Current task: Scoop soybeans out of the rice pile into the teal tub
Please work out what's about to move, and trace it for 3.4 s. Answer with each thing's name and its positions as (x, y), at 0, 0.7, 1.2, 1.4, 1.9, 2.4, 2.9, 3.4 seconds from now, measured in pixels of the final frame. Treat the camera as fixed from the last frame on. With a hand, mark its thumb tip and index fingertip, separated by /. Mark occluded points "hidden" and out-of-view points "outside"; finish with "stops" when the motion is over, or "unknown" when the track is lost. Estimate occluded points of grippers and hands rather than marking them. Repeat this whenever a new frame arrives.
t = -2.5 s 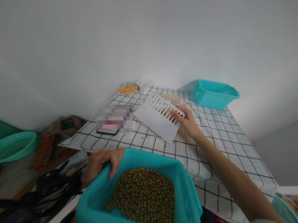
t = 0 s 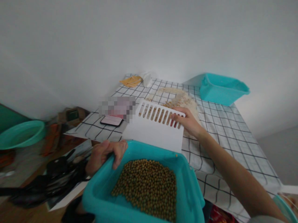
white slotted plastic scraper: (156, 126) (161, 120) (159, 123) (159, 126) (159, 129) (166, 118) (165, 119) (159, 130)
right hand: (167, 115)/(169, 121) (169, 111)/(172, 118) (166, 114)/(170, 120) (165, 117)/(169, 123) (165, 120)/(169, 124) (174, 109)/(177, 113) (173, 110)/(174, 116) (165, 121)/(171, 125)

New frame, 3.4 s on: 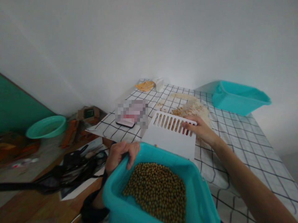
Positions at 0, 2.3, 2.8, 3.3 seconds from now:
white slotted plastic scraper: (171, 134) (223, 103) (211, 105) (197, 109)
right hand: (178, 126)/(183, 130) (240, 100)/(241, 102) (227, 101)/(227, 102) (211, 102)/(211, 104)

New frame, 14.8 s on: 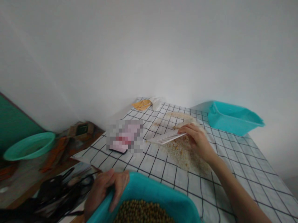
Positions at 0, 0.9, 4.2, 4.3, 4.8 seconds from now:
white slotted plastic scraper: (166, 138) (178, 136) (165, 123) (166, 125) (164, 131)
right hand: (188, 136)/(178, 137) (199, 133)/(189, 133) (184, 133)/(175, 130) (183, 135)/(174, 131) (185, 133)/(176, 133)

